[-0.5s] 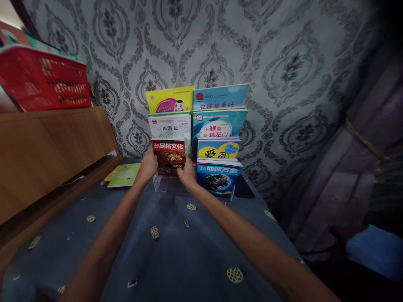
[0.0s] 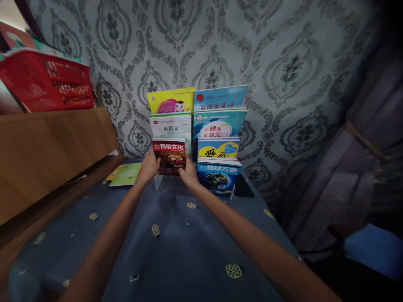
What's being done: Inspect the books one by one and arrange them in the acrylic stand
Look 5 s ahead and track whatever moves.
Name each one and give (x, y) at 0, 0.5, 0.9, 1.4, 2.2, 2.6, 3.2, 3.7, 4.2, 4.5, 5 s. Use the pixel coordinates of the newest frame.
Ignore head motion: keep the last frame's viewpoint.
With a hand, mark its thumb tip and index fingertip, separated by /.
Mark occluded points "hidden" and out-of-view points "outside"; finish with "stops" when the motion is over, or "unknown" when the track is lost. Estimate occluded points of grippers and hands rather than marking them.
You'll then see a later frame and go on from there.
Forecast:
green book with boy playing guitar on cover: (127, 174) (127, 174) (127, 174) (126, 175) (141, 217) (176, 231) (217, 255) (222, 259) (222, 258) (223, 252) (232, 230)
left hand: (158, 158)/(156, 155) (156, 165)/(154, 160) (136, 186)/(132, 174) (130, 186)/(133, 179) (132, 199)/(132, 196) (154, 220)/(154, 219) (183, 235)/(187, 231) (204, 291)/(207, 243) (205, 290)/(218, 262) (205, 272)/(211, 262) (211, 224)/(204, 236)

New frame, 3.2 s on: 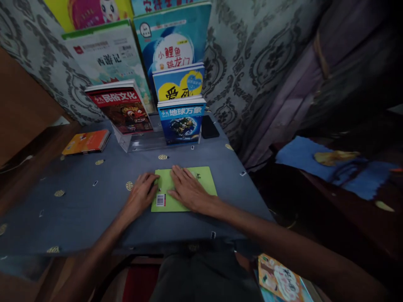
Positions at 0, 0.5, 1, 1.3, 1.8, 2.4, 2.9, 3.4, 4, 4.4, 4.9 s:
green book with boy playing guitar on cover: (184, 189) (188, 190) (189, 190) (189, 185) (192, 167) (196, 180) stops
left hand: (156, 183)/(160, 178) (177, 214)/(178, 182) (178, 213)/(186, 193) (175, 203)/(181, 195) (171, 167)/(168, 179) (169, 174)/(169, 179) (170, 165)/(174, 164) (176, 169)/(177, 161) (176, 168)/(176, 162) (189, 170)/(193, 161) (209, 194)/(221, 192)
right hand: (168, 191)/(167, 172) (204, 191)/(201, 169) (207, 195)/(203, 180) (210, 184)/(203, 178) (213, 168)/(211, 157) (209, 160)/(206, 157) (178, 171)/(168, 160) (184, 169)/(173, 156) (202, 156)/(192, 151) (203, 154)/(195, 147) (203, 153)/(194, 147)

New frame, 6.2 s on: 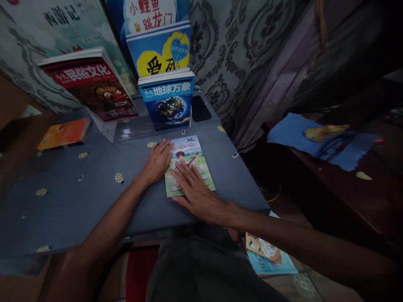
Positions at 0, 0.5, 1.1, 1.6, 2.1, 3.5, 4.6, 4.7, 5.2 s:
green book with boy playing guitar on cover: (188, 165) (188, 165) (187, 167) (175, 163) (174, 164) (174, 172) (174, 173) (173, 173) (170, 170)
left hand: (170, 154)/(174, 146) (167, 154)/(167, 143) (171, 149)/(169, 146) (155, 140)/(159, 145) (154, 139)/(159, 145) (173, 159)/(175, 150) (174, 159)/(178, 150) (174, 160)/(178, 151) (180, 154)/(183, 148)
right hand: (172, 196)/(167, 170) (184, 154)/(186, 141) (191, 145)/(191, 131) (178, 138)/(177, 144) (184, 134)/(178, 139) (189, 157)/(186, 146) (184, 184)/(185, 186) (183, 171)/(180, 169) (195, 199)/(190, 190)

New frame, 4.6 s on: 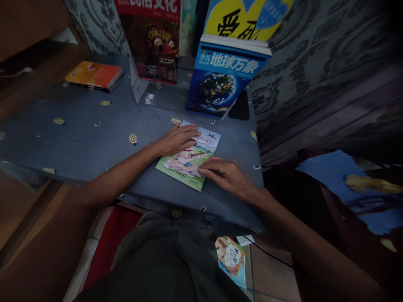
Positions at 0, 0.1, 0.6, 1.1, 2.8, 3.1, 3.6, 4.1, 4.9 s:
green book with boy playing guitar on cover: (190, 155) (189, 155) (185, 151) (185, 152) (184, 161) (186, 162) (187, 162) (187, 162) (189, 165)
left hand: (194, 142)/(201, 135) (194, 143)/(200, 136) (202, 140)/(206, 135) (202, 135)/(198, 131) (195, 134)/(196, 130) (194, 134)/(196, 129) (194, 134)/(196, 129) (194, 134)/(195, 130) (202, 135)/(194, 137)
right hand: (199, 169)/(196, 172) (201, 157)/(196, 154) (202, 188)/(199, 177) (200, 183)/(195, 176) (192, 184)/(184, 177) (162, 187)/(161, 185) (166, 183)/(165, 185) (165, 185)/(165, 184) (191, 165)/(188, 152)

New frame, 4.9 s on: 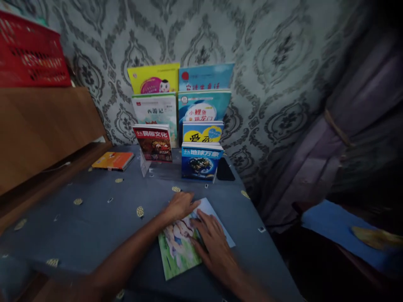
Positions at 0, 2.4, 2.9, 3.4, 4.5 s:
green book with boy playing guitar on cover: (193, 237) hidden hidden (187, 188) (144, 164)

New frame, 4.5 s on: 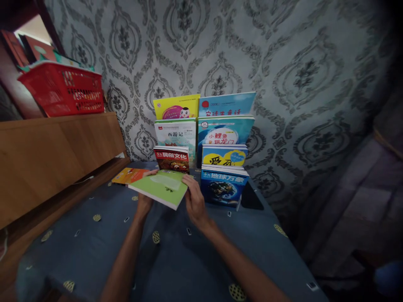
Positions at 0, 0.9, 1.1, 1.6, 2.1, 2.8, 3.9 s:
green book with boy playing guitar on cover: (162, 186) (171, 159) (173, 157) (172, 157) (172, 157) (174, 163) (174, 165)
left hand: (155, 180)/(155, 173) (161, 162)/(159, 158) (162, 161)/(159, 155) (162, 163)/(158, 154) (162, 162)/(154, 148) (163, 155)/(169, 144) (160, 167)/(155, 156)
right hand: (185, 189)/(178, 180) (186, 172)/(188, 159) (187, 173)/(189, 161) (186, 175)/(189, 164) (187, 175)/(188, 166) (186, 176)/(187, 166) (184, 175)/(184, 163)

